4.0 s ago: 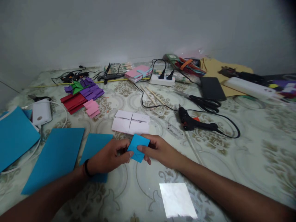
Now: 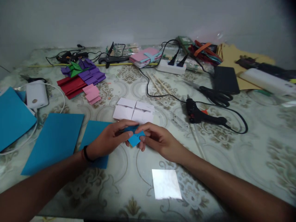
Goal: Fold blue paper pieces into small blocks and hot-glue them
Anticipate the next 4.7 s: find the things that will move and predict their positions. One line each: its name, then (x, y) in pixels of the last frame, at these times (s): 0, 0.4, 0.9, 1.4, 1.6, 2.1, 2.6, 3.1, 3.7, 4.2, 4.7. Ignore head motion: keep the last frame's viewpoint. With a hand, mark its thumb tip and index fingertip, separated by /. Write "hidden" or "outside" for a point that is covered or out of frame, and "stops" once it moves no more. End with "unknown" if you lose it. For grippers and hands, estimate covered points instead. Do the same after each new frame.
left hand: (135, 133)/(140, 125) (133, 129)/(137, 124) (134, 129)/(137, 125) (134, 132)/(135, 124) (134, 133)/(136, 124) (135, 140)/(138, 126) (133, 137)/(135, 125) (132, 138)/(136, 126) (131, 138)/(136, 126) (131, 133)/(135, 125) (132, 140)/(139, 129)
right hand: (140, 138)/(136, 134) (139, 139)/(137, 134) (138, 140)/(138, 137) (138, 137)/(136, 137) (138, 138)/(136, 139) (139, 142)/(136, 146) (137, 143)/(135, 141) (136, 145)/(135, 142) (136, 150)/(138, 146) (135, 145)/(142, 148) (138, 144)/(139, 145)

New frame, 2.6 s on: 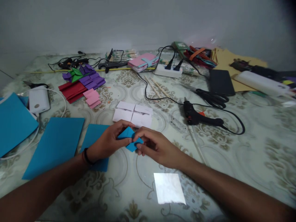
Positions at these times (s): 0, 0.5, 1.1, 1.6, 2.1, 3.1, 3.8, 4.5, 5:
small folded blue paper piece: (131, 139) (131, 139) (131, 139) (131, 139) (131, 139) (132, 139) (133, 138) (135, 137) (138, 134)
left hand: (133, 140)/(135, 128) (132, 141)/(135, 129) (131, 141)/(135, 130) (131, 136)/(134, 129) (132, 143)/(138, 132) (130, 140)/(136, 128) (128, 138)/(133, 126) (128, 135)/(129, 138) (132, 138)/(132, 138)
right hand: (136, 146)/(135, 144) (136, 148)/(134, 145) (136, 153)/(137, 149) (135, 148)/(142, 151) (138, 147)/(138, 148) (138, 143)/(137, 136) (138, 142)/(135, 141) (137, 144)/(136, 146) (143, 143)/(137, 143)

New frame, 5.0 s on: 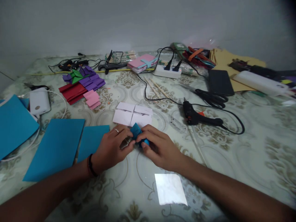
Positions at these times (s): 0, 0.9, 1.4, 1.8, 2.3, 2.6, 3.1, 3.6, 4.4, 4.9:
small folded blue paper piece: (138, 135) (140, 140) (134, 140) (132, 139) (131, 139) (130, 140) (130, 138) (130, 136) (127, 134) (127, 133)
left hand: (132, 139)/(133, 139) (131, 140)/(135, 134) (127, 138)/(129, 130) (125, 139)/(128, 128) (125, 140)/(128, 126) (125, 142)/(129, 127) (126, 139)/(128, 130) (126, 136)/(127, 130) (122, 134)/(125, 123) (124, 132)/(126, 124)
right hand: (143, 143)/(137, 144) (145, 149)/(140, 143) (142, 148)/(136, 144) (140, 147)/(134, 148) (140, 149)/(137, 151) (138, 151)/(135, 151) (139, 151)/(135, 149) (139, 150)/(133, 147) (139, 148)/(135, 147) (135, 151)/(133, 145)

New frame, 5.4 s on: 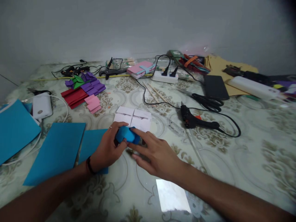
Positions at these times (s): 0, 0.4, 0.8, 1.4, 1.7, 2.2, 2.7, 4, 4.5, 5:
small folded blue paper piece: (128, 136) (130, 134) (131, 136) (133, 138) stops
left hand: (124, 139)/(128, 127) (126, 140)/(129, 128) (128, 140)/(132, 127) (128, 144)/(127, 131) (128, 144)/(131, 131) (127, 141)/(125, 140) (126, 141)/(124, 143) (126, 141)/(126, 143) (126, 141)/(127, 142) (123, 140)/(131, 138)
right hand: (133, 155)/(127, 145) (137, 149)/(133, 142) (138, 146)/(138, 143) (140, 146)/(137, 141) (139, 142)/(139, 141) (139, 143)/(139, 142) (143, 144)/(138, 139) (142, 144)/(138, 146) (141, 143)/(136, 140) (137, 143)/(139, 136)

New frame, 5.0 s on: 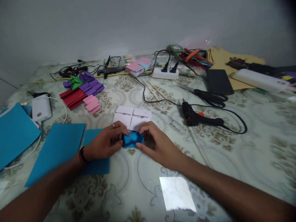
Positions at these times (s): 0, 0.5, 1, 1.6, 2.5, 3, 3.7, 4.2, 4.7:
small folded blue paper piece: (133, 139) (132, 140) (132, 141) (132, 141) (132, 141) (132, 142) (131, 143) (132, 143) (134, 147)
left hand: (123, 141)/(130, 138) (125, 141)/(129, 132) (125, 141)/(128, 138) (126, 142)/(128, 140) (127, 142)/(134, 138) (126, 142)/(131, 138) (127, 144)/(132, 146) (129, 148)/(135, 141) (130, 148)/(137, 141)
right hand: (138, 143)/(139, 135) (139, 141)/(138, 138) (140, 143)/(137, 139) (139, 143)/(135, 140) (139, 142)/(138, 141) (139, 143)/(136, 142) (137, 146)/(134, 149) (136, 147)/(132, 137) (137, 148)/(133, 134)

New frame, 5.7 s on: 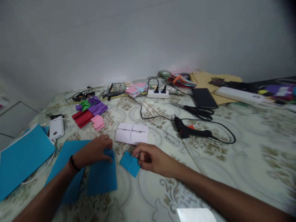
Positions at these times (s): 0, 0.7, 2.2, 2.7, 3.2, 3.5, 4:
small folded blue paper piece: (130, 163) (123, 149) (115, 140) hidden hidden hidden hidden
small flat blue paper sheet: (102, 170) (119, 170) (125, 161) (129, 153) (126, 147) (127, 142) (128, 148)
left hand: (109, 156)/(109, 150) (112, 148)/(111, 142) (116, 148)/(118, 143) (117, 152)/(117, 137) (117, 147)/(118, 140) (108, 149)/(123, 148) (122, 156)/(125, 151)
right hand: (138, 164)/(134, 159) (136, 155)/(128, 153) (135, 163)/(131, 160) (138, 157)/(133, 149) (136, 161)/(131, 149) (139, 147)/(134, 147) (140, 163)/(134, 152)

